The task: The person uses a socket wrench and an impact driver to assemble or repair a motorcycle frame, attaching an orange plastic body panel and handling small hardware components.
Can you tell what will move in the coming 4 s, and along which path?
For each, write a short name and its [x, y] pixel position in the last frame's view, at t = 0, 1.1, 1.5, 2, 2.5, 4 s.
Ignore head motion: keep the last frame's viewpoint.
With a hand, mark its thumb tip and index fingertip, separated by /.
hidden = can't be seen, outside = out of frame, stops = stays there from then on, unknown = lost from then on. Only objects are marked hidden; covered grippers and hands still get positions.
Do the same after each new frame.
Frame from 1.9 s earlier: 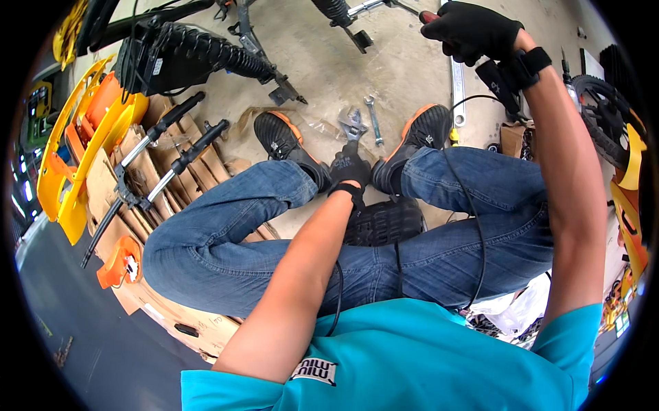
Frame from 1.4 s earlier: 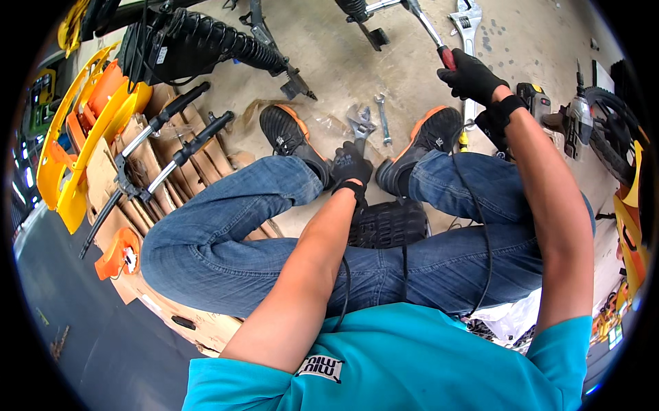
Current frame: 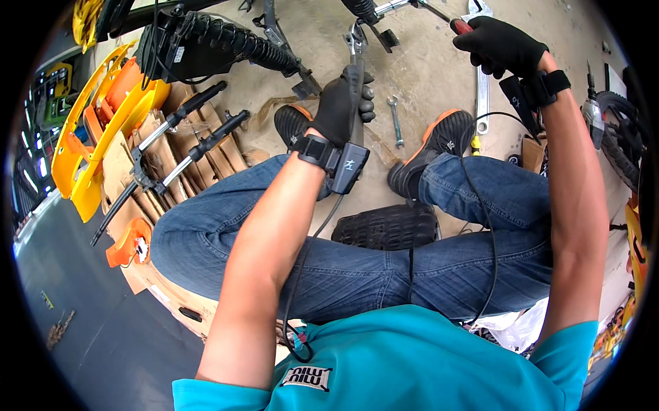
red-handled ratchet socket wrench: [447, 18] [449, 19] [449, 19] [447, 22] [445, 17] [453, 35]
adjustable wrench with dark gray handle: [356, 92] [352, 88] [335, 60] [382, 89] [384, 92] [388, 87]
left hand: [353, 65]/[372, 80] [368, 63]/[373, 67] [341, 40]/[351, 52] [393, 70]/[394, 77] [398, 84]/[394, 85] [400, 79]/[395, 81]
right hand: [460, 43]/[468, 46] [459, 33]/[476, 57] [457, 31]/[471, 54] [455, 39]/[471, 59] [454, 34]/[466, 37] [466, 61]/[473, 61]

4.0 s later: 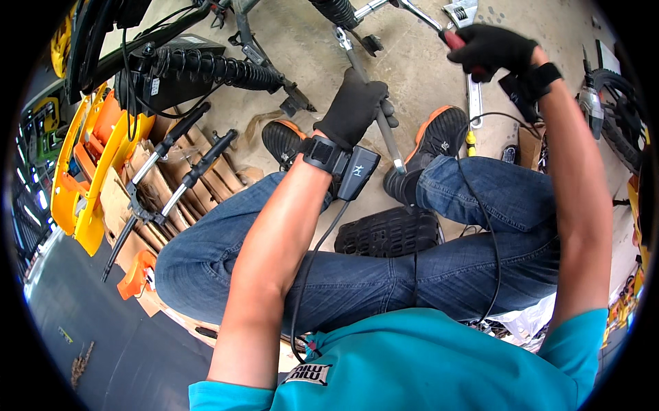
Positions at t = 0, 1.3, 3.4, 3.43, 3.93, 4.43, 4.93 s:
red-handled ratchet socket wrench: [437, 29] [435, 41] [226, 181] [220, 186] [206, 190] [172, 167] [188, 148]
adjustable wrench with dark gray handle: [372, 99] [373, 97] [371, 116] stops
left hand: [385, 86]/[380, 87] [386, 87]/[375, 83] [145, 156]/[171, 147] [141, 158]/[166, 148] [141, 140]/[166, 139] [128, 117]/[150, 113] [120, 108]/[145, 102]
right hand: [454, 56]/[461, 55] [451, 77]/[458, 68] [288, 201]/[253, 188] [280, 215]/[250, 195] [250, 240]/[251, 211] [218, 240]/[236, 210] [229, 218]/[234, 183]

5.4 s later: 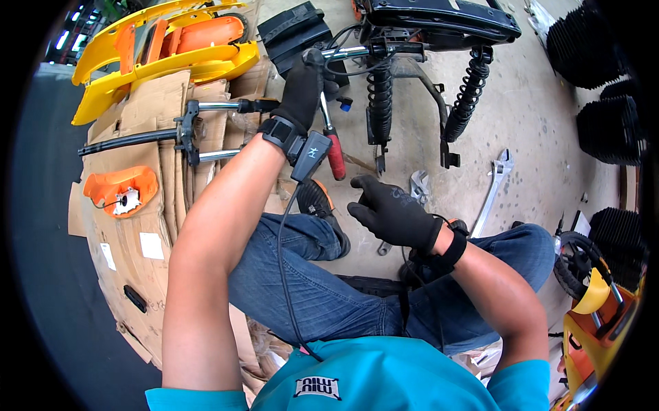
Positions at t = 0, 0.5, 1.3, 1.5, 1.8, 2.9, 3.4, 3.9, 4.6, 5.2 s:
red-handled ratchet socket wrench: [327, 121] [319, 125] [309, 106] [310, 107] [323, 124] [327, 123] [309, 108] [326, 125] [320, 122] [313, 109]
right hand: [352, 210]/[359, 188] [341, 202]/[355, 180] [303, 177]/[305, 184] [303, 178]/[309, 186] [322, 187]/[332, 181] [333, 180]/[343, 168] [304, 188]/[315, 185] [333, 183]/[344, 171] [323, 194]/[331, 176] [312, 182]/[318, 185]

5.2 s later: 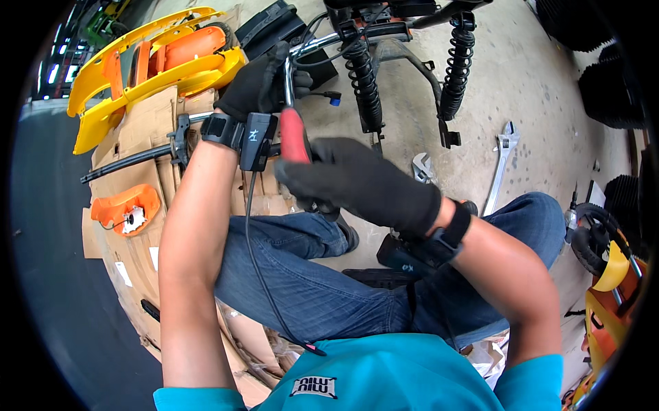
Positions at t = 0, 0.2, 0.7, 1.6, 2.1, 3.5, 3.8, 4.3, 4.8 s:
red-handled ratchet socket wrench: [289, 105] [294, 112] [303, 116] [311, 120] [310, 113] [315, 106] stops
adjustable wrench with dark gray handle: [421, 177] [421, 177] [421, 177] [421, 177] [408, 190] [411, 122] [444, 101] [450, 95] [421, 114]
left hand: [283, 46]/[298, 61] [287, 48]/[296, 60] [299, 74]/[303, 54] [300, 69]/[303, 56] [294, 62]/[298, 51] [304, 61]/[303, 41] [304, 63]/[302, 41] [294, 58]/[299, 39] [295, 55]/[301, 40]
right hand: [289, 180]/[303, 182] [297, 183]/[309, 180] [318, 185]/[326, 182] [411, 206]/[420, 206] [403, 196]/[425, 191] [404, 106]/[408, 111] [402, 83]/[398, 86] [400, 69]/[402, 79] [391, 94]/[395, 99]

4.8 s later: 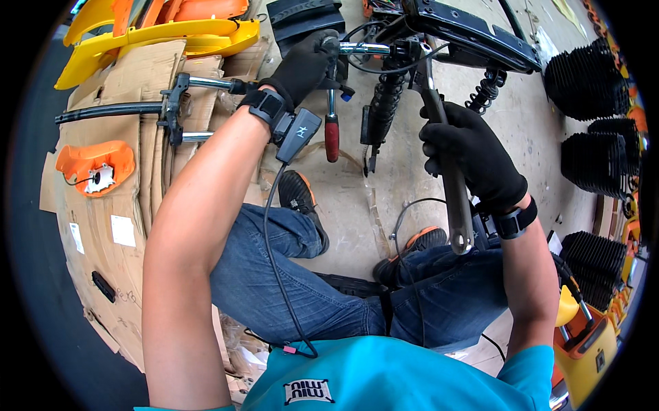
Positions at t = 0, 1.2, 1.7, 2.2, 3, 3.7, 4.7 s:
red-handled ratchet socket wrench: [332, 108] [333, 106] [333, 105] [335, 106] [335, 102] [336, 122] [333, 83]
adjustable wrench with dark gray handle: [444, 149] [449, 149] [466, 144] [459, 147] [455, 150] stops
left hand: [333, 51]/[341, 39] [338, 49]/[343, 38] [338, 49]/[343, 39] [340, 47]/[339, 43] [339, 54]/[343, 44] [342, 47]/[343, 54] [338, 56]/[336, 39]
right hand: [431, 126]/[427, 129] [414, 84]/[422, 95] [420, 83]/[429, 89] [414, 80]/[427, 89] stops

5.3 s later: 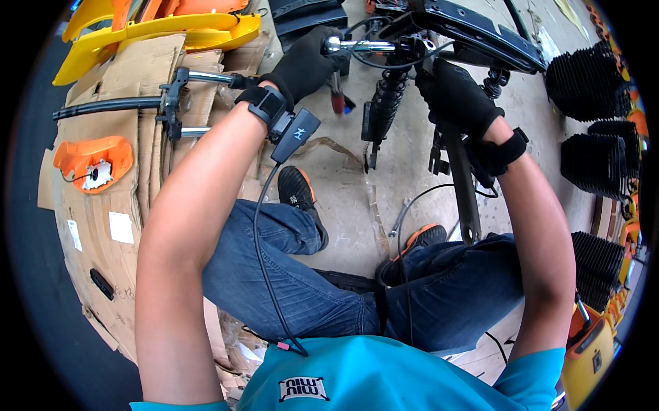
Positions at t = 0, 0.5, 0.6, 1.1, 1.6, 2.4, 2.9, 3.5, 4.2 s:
red-handled ratchet socket wrench: [336, 79] [325, 115] [336, 107] [331, 117] [335, 116] [338, 112] [345, 104] [337, 110] [335, 109]
adjustable wrench with dark gray handle: [455, 147] [443, 150] [442, 148] [443, 150] [447, 150] [456, 141] [461, 134] [458, 144] [456, 145]
left hand: [340, 57]/[337, 43] [339, 41]/[335, 57] [339, 51]/[336, 52] [336, 67]/[338, 62] [342, 36]/[345, 59] [323, 57]/[345, 68] [332, 58]/[338, 59] [333, 59]/[333, 59] [339, 66]/[346, 67]

